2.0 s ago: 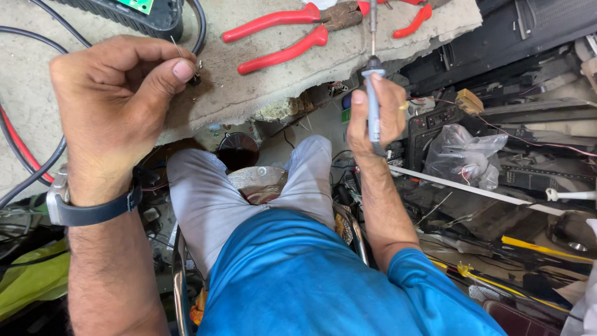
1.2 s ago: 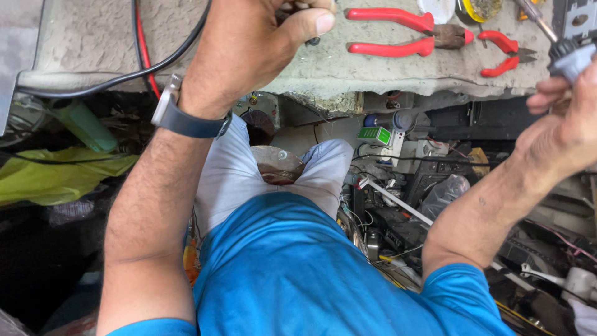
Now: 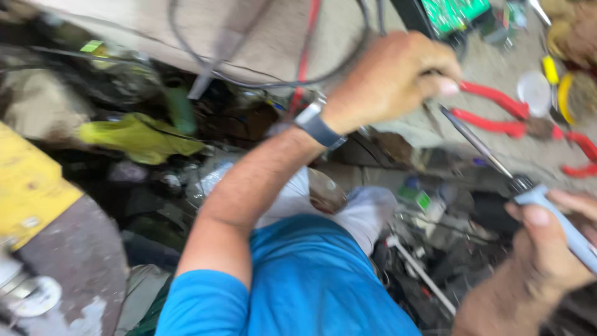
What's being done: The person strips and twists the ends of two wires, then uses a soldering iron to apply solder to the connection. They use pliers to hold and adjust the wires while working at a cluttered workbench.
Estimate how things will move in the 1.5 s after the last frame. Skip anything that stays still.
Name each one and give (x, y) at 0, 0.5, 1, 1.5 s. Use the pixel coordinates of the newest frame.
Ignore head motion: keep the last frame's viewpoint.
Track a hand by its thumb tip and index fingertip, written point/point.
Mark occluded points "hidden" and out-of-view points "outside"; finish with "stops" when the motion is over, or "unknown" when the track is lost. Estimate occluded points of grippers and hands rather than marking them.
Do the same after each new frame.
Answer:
grey-blue soldering iron: (524, 188) (557, 171) (539, 188) (525, 179)
small black cable connector: hidden (447, 85) (451, 92) (451, 98)
left hand: (454, 89)/(454, 78) (471, 77)/(473, 67) (473, 84)/(475, 77) (468, 85)/(453, 82)
right hand: (537, 213)/(552, 206) (572, 197)/(570, 189) (558, 209)/(571, 204) (534, 198)/(558, 190)

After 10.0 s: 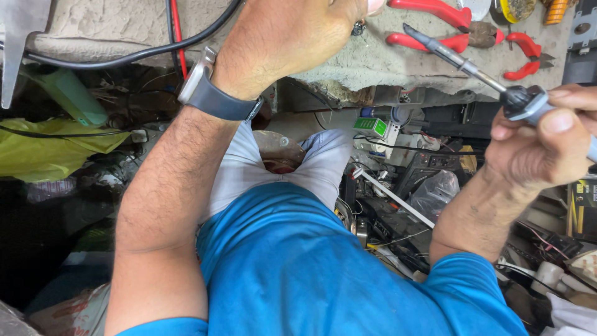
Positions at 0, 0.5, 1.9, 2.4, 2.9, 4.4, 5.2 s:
grey-blue soldering iron: (519, 100) (517, 91) (463, 107) (463, 95) (480, 97) (506, 50) (490, 24)
right hand: (567, 119)/(556, 114) (544, 118)/(560, 105) (486, 127)/(504, 109) (484, 113)/(504, 94) (503, 108)/(523, 103) (542, 62)/(544, 54) (526, 75)/(526, 65)

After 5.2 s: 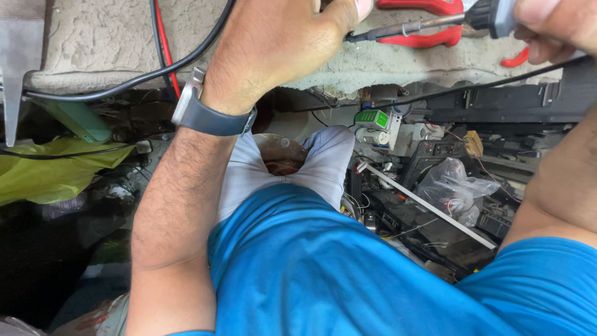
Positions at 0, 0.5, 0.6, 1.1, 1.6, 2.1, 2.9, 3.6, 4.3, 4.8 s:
grey-blue soldering iron: (485, 15) (534, 80) (524, 87) (483, 91) (468, 95) (446, 110) (430, 114) stops
right hand: (525, 65)/(525, 54) (567, 106)/(559, 89) (565, 110)/(560, 91) (512, 112)/(516, 96) (500, 114)/(497, 103) (473, 126)/(483, 110) (429, 140)/(456, 123) (423, 130)/(450, 119) (423, 133)/(452, 121) (425, 135)/(452, 123)

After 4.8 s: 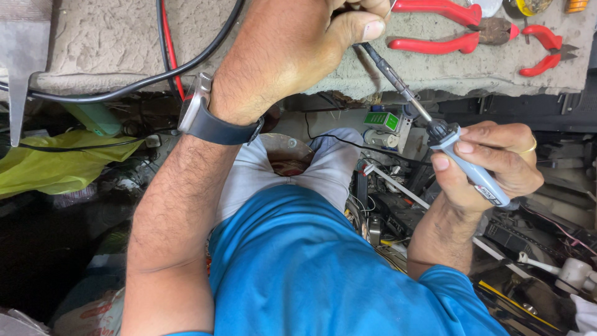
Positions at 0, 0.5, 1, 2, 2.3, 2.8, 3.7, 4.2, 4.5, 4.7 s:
grey-blue soldering iron: (439, 131) (433, 138) (444, 128) (475, 146) (467, 139) (520, 138) (441, 36) (437, 29) stops
small black cable connector: hidden hidden hidden hidden hidden (352, 45) (361, 52) stops
right hand: (434, 157)/(464, 146) (432, 165)/(453, 156) (450, 168)/(460, 143) (480, 188)/(501, 166) (476, 180)/(498, 155) (535, 170)/(555, 141) (368, 66)/(446, 28) (359, 62)/(440, 18) stops

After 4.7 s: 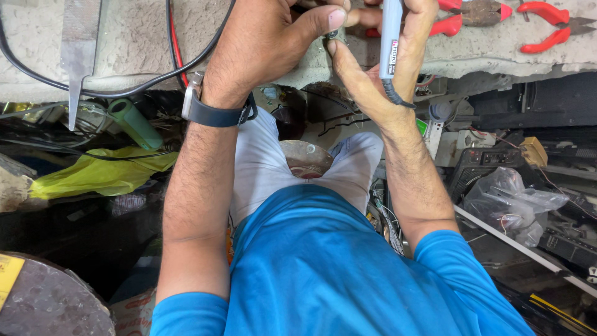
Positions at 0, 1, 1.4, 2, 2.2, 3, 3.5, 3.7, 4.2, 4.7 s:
grey-blue soldering iron: (392, 7) (390, 8) outside outside outside outside outside outside (509, 95) (418, 113)
small black cable connector: (331, 35) (334, 32) (333, 27) (334, 19) (336, 24) (332, 23) stops
left hand: (342, 13)/(338, 9) (343, 9)/(329, 10) (337, 4)/(332, 6) outside outside (342, 5)/(340, 7) (334, 6)/(332, 15) (338, 3)/(334, 9) (334, 6)/outside (334, 3)/(331, 6)
right hand: (333, 44)/outside (336, 40)/outside (333, 36)/outside (336, 32)/outside (339, 35)/outside (339, 31)/outside (340, 32)/outside (350, 33)/outside (521, 119)/(549, 97) (406, 137)/(426, 127)

